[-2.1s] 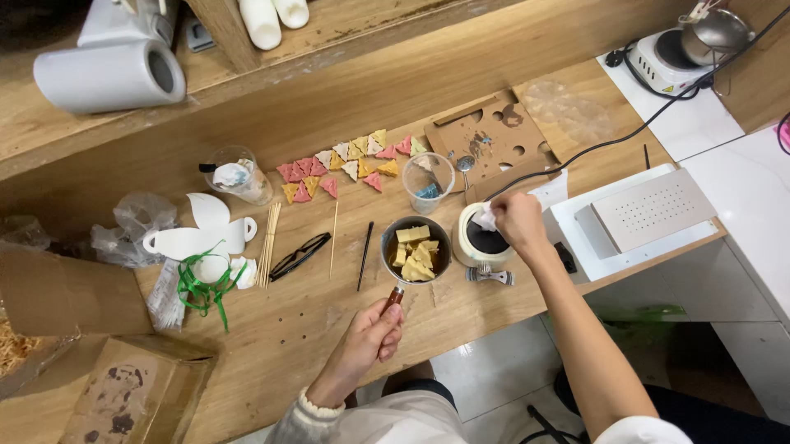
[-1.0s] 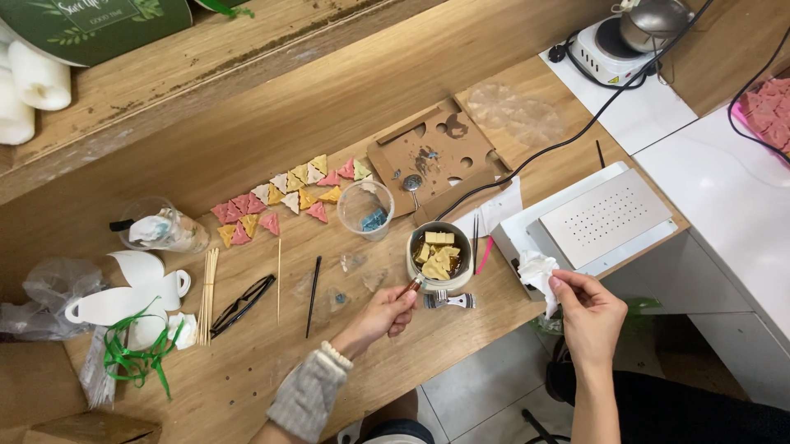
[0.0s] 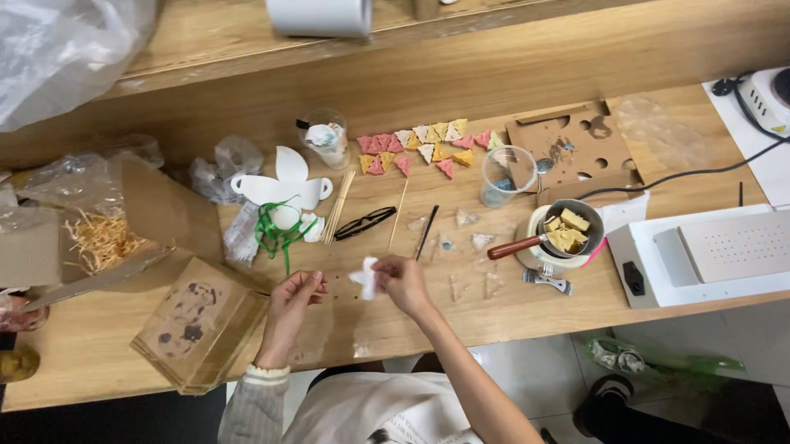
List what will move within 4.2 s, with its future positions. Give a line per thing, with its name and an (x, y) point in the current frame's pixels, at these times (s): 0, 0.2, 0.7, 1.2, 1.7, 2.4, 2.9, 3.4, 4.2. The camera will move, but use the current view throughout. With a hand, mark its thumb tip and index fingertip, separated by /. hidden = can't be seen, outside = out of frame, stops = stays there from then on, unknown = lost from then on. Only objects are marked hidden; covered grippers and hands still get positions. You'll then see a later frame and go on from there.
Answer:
crumpled white tissue: (365, 277) (325, 256) stops
small metal ladle with wire handle: (543, 166) (543, 166) (543, 166) (543, 166) (540, 164) (567, 140) (525, 205) (325, 253) (595, 205)
left hand: (315, 275)/(324, 285) (298, 288)/(300, 287) (323, 272)/(332, 281) (357, 265)/(363, 275) (347, 272)/(353, 279) (347, 271)/(351, 278) (414, 265)/(428, 271) (360, 281)/(372, 288) (535, 252)/(519, 215)
right hand: (377, 274)/(375, 271) (361, 286)/(359, 274) (572, 282)/(575, 279) (610, 242)/(608, 239) (540, 155)/(541, 148) (583, 135)/(580, 131) (543, 198)/(543, 190) (391, 299)/(393, 276) (618, 239)/(624, 224)

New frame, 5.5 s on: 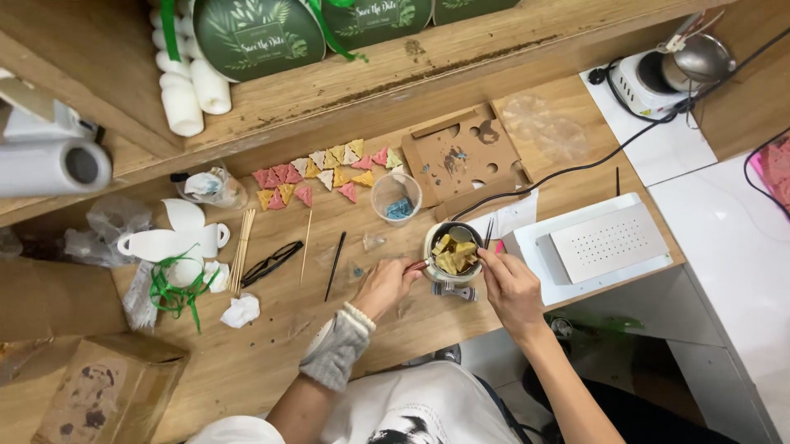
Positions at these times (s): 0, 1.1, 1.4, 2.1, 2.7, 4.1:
small metal ladle with wire handle: (459, 237) (457, 261) (460, 261) (456, 258) (469, 240) (473, 241)
clear triangular plastic mold: hidden hidden hidden (358, 301) (406, 262) (402, 254)
left hand: (418, 272)/(415, 269) (422, 273)/(417, 272) (422, 274)/(417, 269) (380, 329)/(360, 294) (415, 266)/(404, 231) (413, 263)/(395, 214)
right hand: (484, 263)/(482, 249) (475, 271)/(474, 264) (483, 262)/(481, 257) (509, 255)/(502, 251) (538, 243)/(526, 239) (527, 254)/(520, 246)

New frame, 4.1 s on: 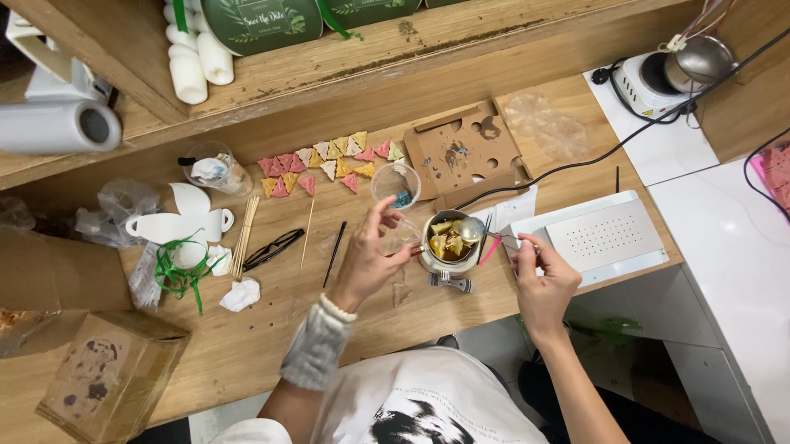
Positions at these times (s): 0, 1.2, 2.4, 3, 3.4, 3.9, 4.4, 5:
small metal ladle with wire handle: (473, 228) (456, 242) (467, 207) (463, 218) (454, 226) stops
clear triangular plastic mold: (401, 236) (375, 286) hidden hidden hidden hidden hidden hidden
clear triangular plastic mold: (401, 295) hidden (441, 216) (307, 271) (306, 281) (298, 290) hidden hidden
clear triangular plastic mold: (328, 244) (328, 244) (328, 244) (328, 244) (328, 244) (328, 244) (324, 241) (351, 234)
left hand: (412, 247)/(397, 197) (404, 303)/(391, 280) (460, 241)/(447, 195) (322, 279)/(305, 257) (312, 287)/(298, 271) (288, 292)/(274, 280) (320, 258)/(317, 233) (356, 243)/(347, 226)
right hand: (525, 242)/(519, 234) (502, 245)/(499, 239) (536, 238)/(530, 227) (540, 226)/(528, 224) (531, 234)/(521, 231) (534, 239)/(523, 236) (536, 234)/(526, 232) (535, 233)/(523, 229)

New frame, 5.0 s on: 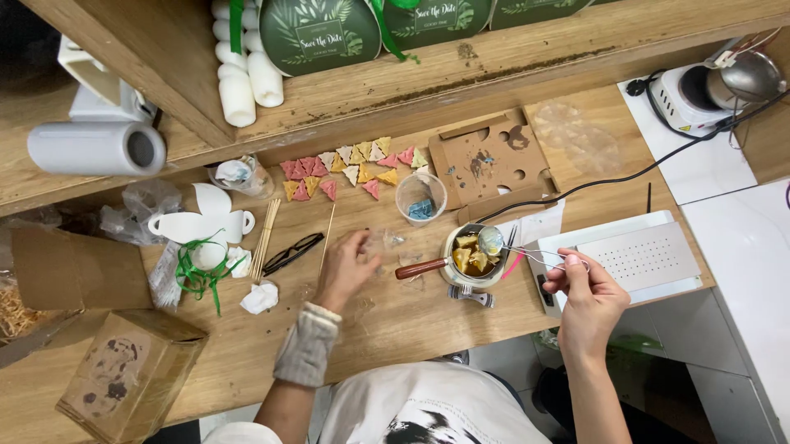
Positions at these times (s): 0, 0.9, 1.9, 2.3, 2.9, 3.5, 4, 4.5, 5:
small metal ladle with wire handle: (490, 241) (510, 228) (504, 234) (502, 234) (480, 264) (474, 265) (471, 262) (466, 264) (492, 260)
clear triangular plastic mold: (374, 243) (487, 243) (489, 245) (488, 248) (335, 271) (302, 312) (329, 336) (299, 348) (259, 307)
left hand: (380, 253)/(370, 235) (495, 256)/(483, 231) (495, 256)/(485, 232) (492, 256)/(482, 232) (345, 287)/(329, 269) (313, 326)/(293, 309) (343, 346)/(323, 334) (311, 361)/(290, 344) (263, 326)/(250, 304)
right hand: (573, 256)/(560, 251) (556, 285)/(561, 274) (542, 289)/(542, 277) (548, 287)/(550, 274) (523, 261)/(531, 248) (538, 246)/(538, 261) (507, 268)/(508, 270) (466, 280)/(470, 282) (392, 289)/(397, 281)

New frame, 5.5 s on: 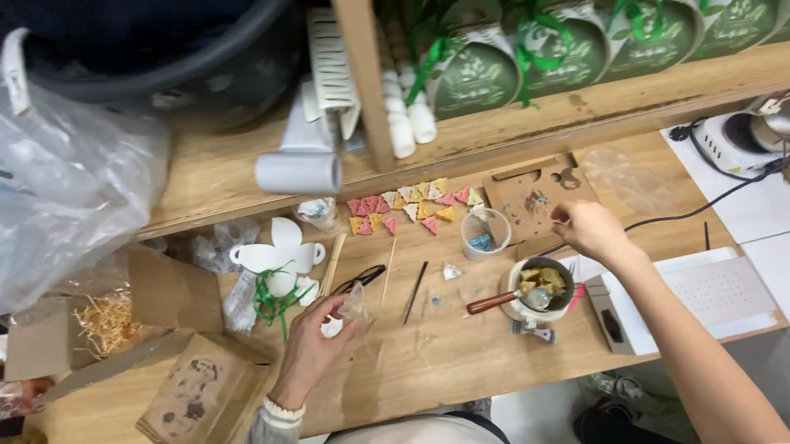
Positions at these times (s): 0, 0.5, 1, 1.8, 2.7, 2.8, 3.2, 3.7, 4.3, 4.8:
clear triangular plastic mold: (353, 305) (408, 322) (444, 297) (435, 294) (401, 305) (400, 304) (397, 301) (395, 302) (404, 256) (407, 251)
left hand: (357, 324)/(347, 296) (416, 344)/(393, 318) (455, 314)/(430, 291) (438, 317)/(428, 285) (402, 332)/(393, 301) (400, 331)/(390, 302) (397, 331)/(388, 300) (397, 324)/(385, 302) (411, 264)/(402, 247) (407, 263)/(401, 244)
right hand: (554, 228)/(557, 218) (495, 208)/(492, 208) (485, 190)/(488, 195) (451, 302)/(447, 288) (406, 319)/(400, 310) (407, 318)/(401, 312) (400, 318)/(394, 311) (427, 305)/(422, 290) (514, 330)/(518, 315) (600, 336)/(603, 326)

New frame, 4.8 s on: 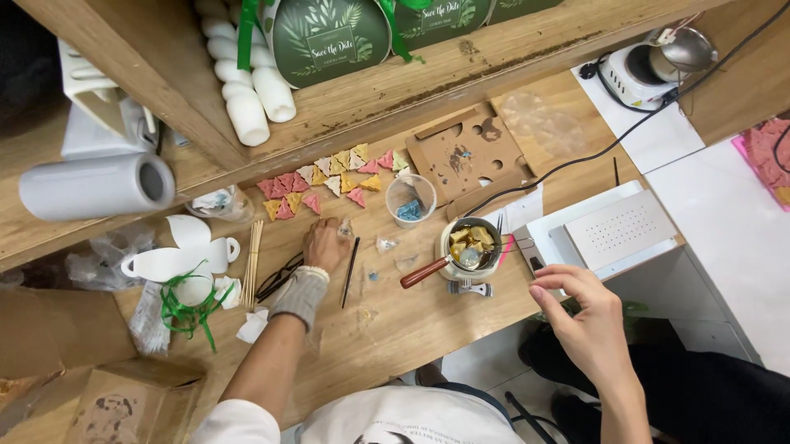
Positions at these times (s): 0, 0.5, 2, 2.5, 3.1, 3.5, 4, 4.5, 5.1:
left hand: (346, 242)/(337, 222) (284, 318)/(277, 324) (162, 247)/(154, 239) (167, 254)/(157, 238) (127, 253)/(115, 230) (251, 323)/(247, 292) (345, 356)/(351, 315) (374, 341)/(354, 311) (368, 321)/(356, 303)
right hand: (536, 291)/(538, 281) (475, 170)/(484, 171) (376, 325)/(388, 326) (362, 338)/(373, 341) (345, 334)/(356, 333) (303, 342)/(308, 335) (356, 352)/(353, 346) (382, 318)/(381, 315) (369, 310)/(364, 300)

